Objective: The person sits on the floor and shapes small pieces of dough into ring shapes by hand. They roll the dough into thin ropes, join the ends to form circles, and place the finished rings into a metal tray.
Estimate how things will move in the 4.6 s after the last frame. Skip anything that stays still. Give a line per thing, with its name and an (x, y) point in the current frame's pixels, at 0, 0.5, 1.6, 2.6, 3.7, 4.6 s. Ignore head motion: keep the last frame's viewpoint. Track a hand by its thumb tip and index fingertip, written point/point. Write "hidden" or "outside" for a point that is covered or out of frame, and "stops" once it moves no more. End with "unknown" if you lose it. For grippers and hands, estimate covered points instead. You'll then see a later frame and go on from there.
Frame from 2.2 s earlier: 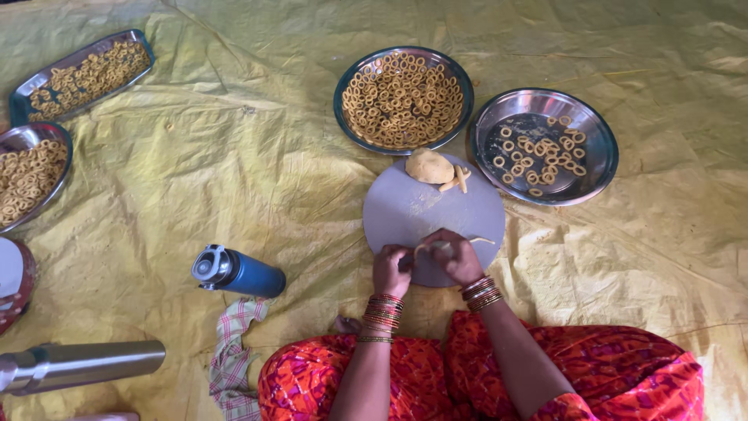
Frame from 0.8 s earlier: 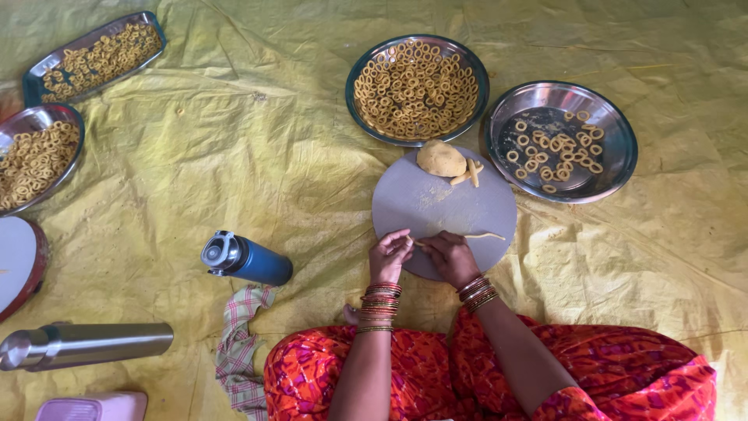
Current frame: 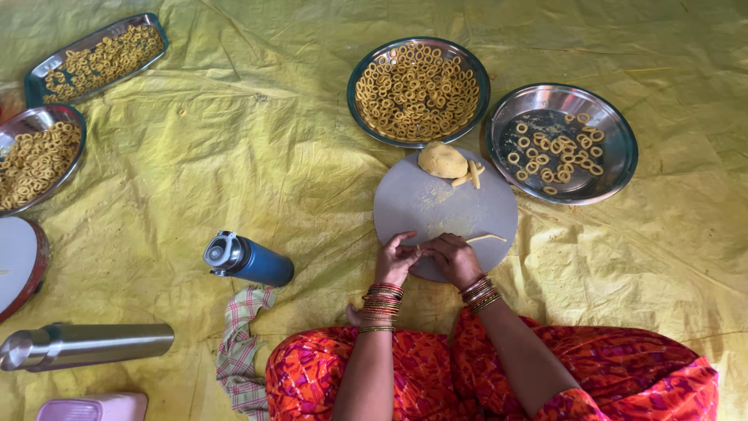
thin dough rope: (471, 240) (448, 248) (443, 247) (456, 244) (448, 240) (438, 233)
right hand: (428, 252)/(424, 245) (449, 236)/(442, 221) (467, 222)/(459, 219) (438, 248)/(436, 241) (427, 249)/(425, 241) (444, 239)/(435, 218)

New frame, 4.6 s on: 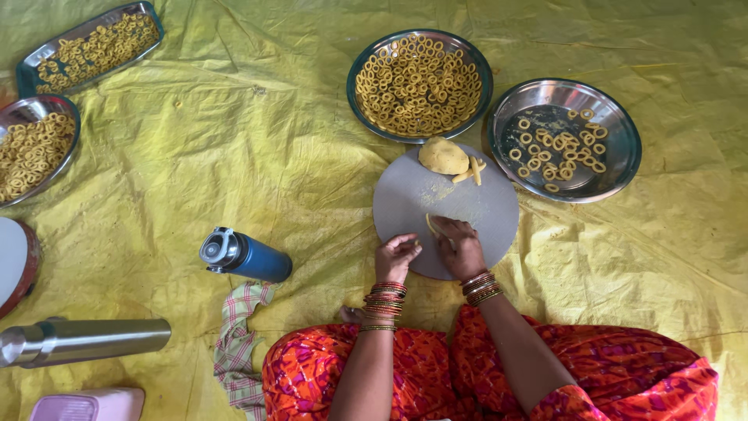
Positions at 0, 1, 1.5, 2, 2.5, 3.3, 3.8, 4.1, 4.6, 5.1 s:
thin dough rope: (437, 233) (443, 238) (436, 233) (438, 236) (440, 230) (431, 234) (420, 243) (420, 245) (429, 238) (434, 235)
left hand: (419, 247)/(416, 234) (412, 239)/(410, 229) (415, 242)/(412, 231) (428, 249)/(429, 243) (425, 248)/(427, 243) (413, 240)/(414, 231) (413, 241)/(410, 230) (417, 247)/(416, 233) (424, 254)/(425, 243) (429, 261)/(428, 247)
right hand: (443, 239)/(435, 218) (494, 223)/(468, 208) (444, 246)/(444, 234) (453, 240)/(439, 231) (451, 231)/(444, 227) (441, 241)/(437, 231) (428, 253)/(422, 242) (427, 252)/(422, 242) (434, 238)/(433, 230) (443, 233)/(442, 222)

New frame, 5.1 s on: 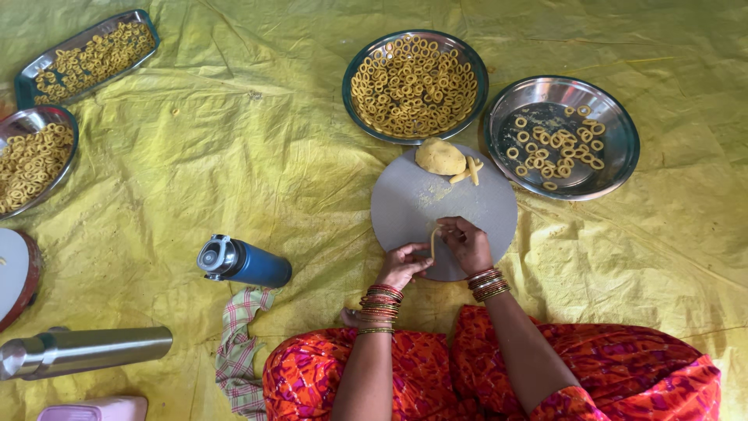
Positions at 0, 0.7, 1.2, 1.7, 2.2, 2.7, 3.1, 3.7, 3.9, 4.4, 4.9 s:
small dough ring: hidden hidden hidden (419, 245) (422, 245) (425, 246) (434, 252) hidden hidden hidden hidden
left hand: (430, 262)/(428, 249) (416, 245)/(412, 234) (418, 250)/(417, 238) (416, 249)/(415, 238) (421, 247)/(415, 232) (421, 247)/(415, 229) (418, 245)/(416, 229) (410, 244)/(409, 236) (411, 245)/(409, 235) (421, 249)/(425, 244) (414, 243)/(414, 234)
right hand: (442, 234)/(441, 223) (426, 254)/(423, 244) (425, 250)/(422, 240) (443, 235)/(436, 222) (442, 239)/(432, 221) (434, 237)/(424, 234) (434, 238)/(425, 241) (522, 201)/(515, 186) (445, 243)/(452, 225) (444, 241)/(439, 238) (442, 239)/(437, 232)

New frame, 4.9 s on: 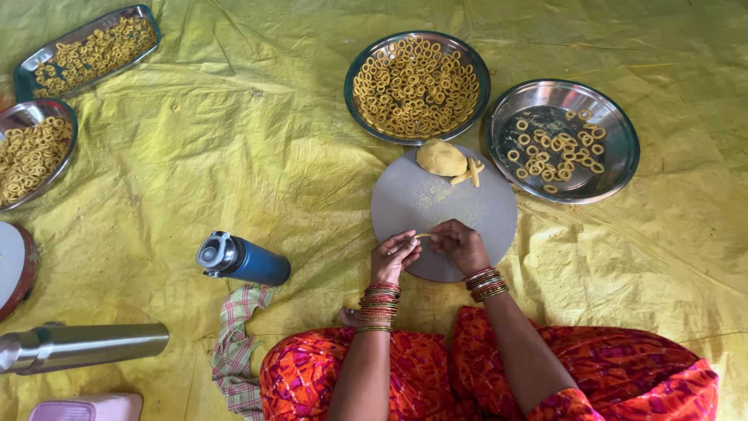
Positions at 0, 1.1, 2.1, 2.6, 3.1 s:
thin dough rope: (424, 235) (422, 246) (423, 247) (424, 246) (439, 234)
right hand: (440, 238)/(435, 231) (426, 251)/(423, 243) (430, 249)/(424, 240) (432, 252)/(426, 243) (465, 224)/(456, 220)

